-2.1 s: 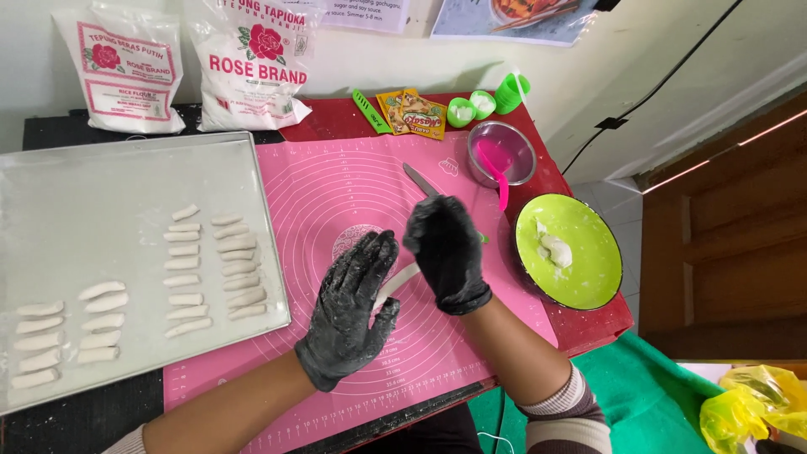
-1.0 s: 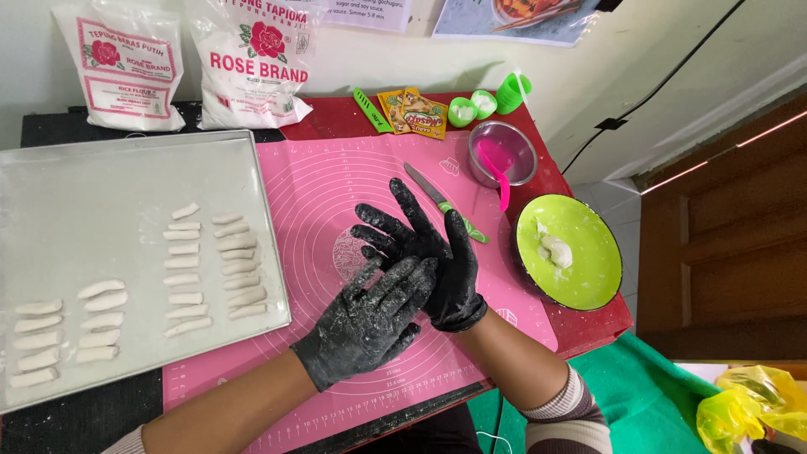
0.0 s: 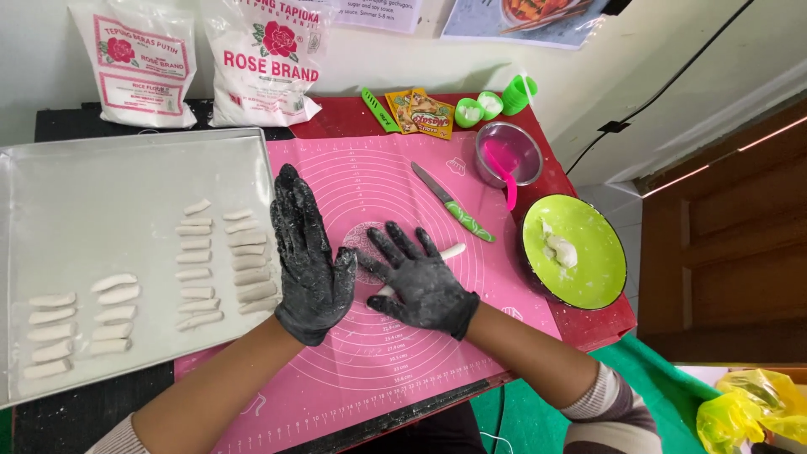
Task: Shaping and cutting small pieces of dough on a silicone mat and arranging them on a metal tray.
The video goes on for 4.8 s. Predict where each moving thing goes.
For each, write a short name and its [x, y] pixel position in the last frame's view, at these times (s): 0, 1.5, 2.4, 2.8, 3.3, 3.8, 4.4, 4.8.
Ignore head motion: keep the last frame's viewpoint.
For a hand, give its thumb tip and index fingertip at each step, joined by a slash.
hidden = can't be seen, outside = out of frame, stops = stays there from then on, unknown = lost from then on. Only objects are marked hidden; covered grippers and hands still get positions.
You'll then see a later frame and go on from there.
knife with green handle: [451, 204] [451, 204] [451, 200] [457, 196] [440, 316] [437, 320] stops
left hand: [349, 243]/[306, 187] [406, 284]/[407, 227] [390, 274]/[409, 248] [376, 268]/[391, 236] [366, 260]/[370, 217] [364, 259]/[364, 216] [389, 282]/[391, 220] [393, 285]/[392, 222]
right hand: [366, 305]/[357, 258] [433, 262]/[425, 225] [453, 213]/[454, 194] [454, 210]/[461, 201] [448, 337]/[448, 318] [443, 340]/[444, 323] [440, 343]/[443, 321] [437, 341]/[440, 321]

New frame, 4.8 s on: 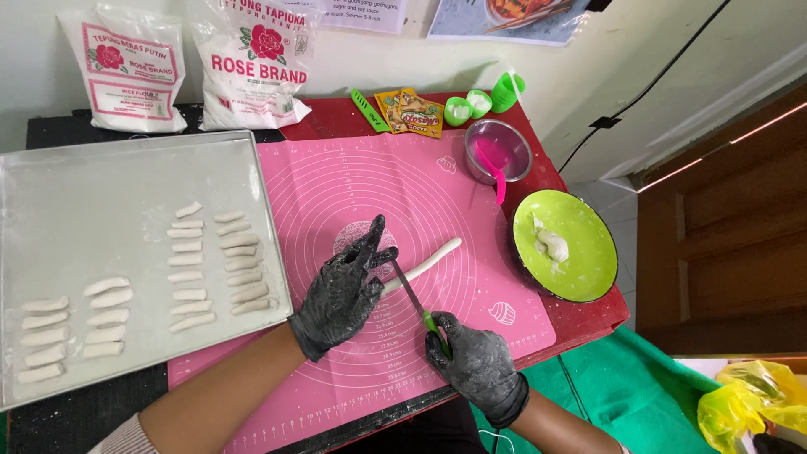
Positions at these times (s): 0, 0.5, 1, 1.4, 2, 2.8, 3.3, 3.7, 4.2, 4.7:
knife with green handle: [425, 317] [423, 318] [416, 321] [411, 318] [411, 317] [470, 269] [443, 281] stops
short white dough piece: hidden hidden hidden [383, 286] [382, 287] [374, 292] [374, 292] [368, 294] hidden hidden
left hand: [383, 280]/[382, 219] [394, 294]/[399, 236] [386, 283]/[393, 230] [377, 275]/[376, 218] [379, 269]/[368, 215] [370, 270]/[367, 214] [327, 268]/[339, 214] [301, 259]/[296, 207] [301, 261]/[305, 209] [309, 258]/[332, 217]
right hand: [431, 337]/[434, 317] [428, 338]/[431, 318] [421, 346]/[424, 319] [424, 340]/[423, 316] [427, 339]/[425, 315] [480, 286]/[489, 274] [436, 297]/[453, 268] [357, 380]/[356, 305] [334, 290]/[331, 236] [313, 185]/[302, 147]

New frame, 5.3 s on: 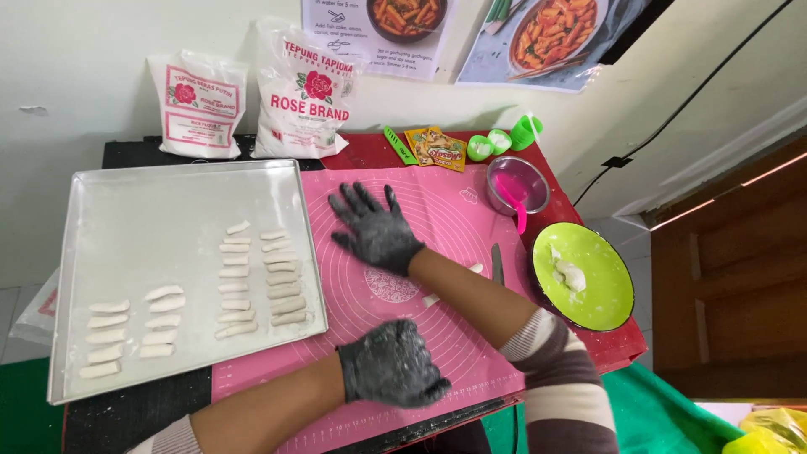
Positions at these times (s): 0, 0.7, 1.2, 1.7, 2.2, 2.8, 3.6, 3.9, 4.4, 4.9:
short white dough piece: hidden hidden hidden [387, 265] hidden hidden [368, 241] [369, 237] [374, 237] [379, 237]
left hand: [448, 380]/[407, 381] [454, 422]/[420, 413] [444, 418]/[428, 410] [446, 416]/[428, 407] [448, 416]/[424, 409] [450, 411]/[423, 403] [450, 411]/[424, 405] [444, 410]/[431, 400] [453, 409]/[425, 403] [446, 408]/[432, 399]
right hand: [331, 232]/[332, 193] [328, 211]/[326, 177] [330, 207]/[327, 173] [384, 249]/[372, 208] [335, 243]/[330, 205] [327, 231]/[322, 191] [323, 213]/[323, 176] [323, 210]/[320, 171] [343, 304]/[328, 256] [335, 179]/[331, 144]

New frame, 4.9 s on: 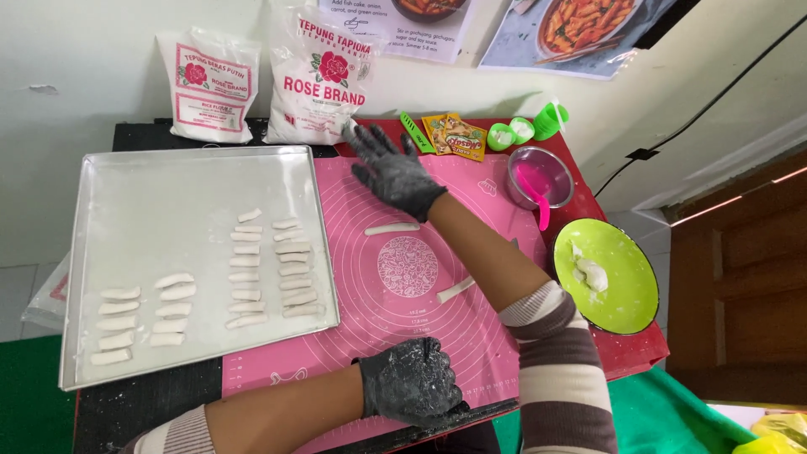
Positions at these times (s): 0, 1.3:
right hand: [349, 166]/[345, 130] [359, 301]/[340, 251]

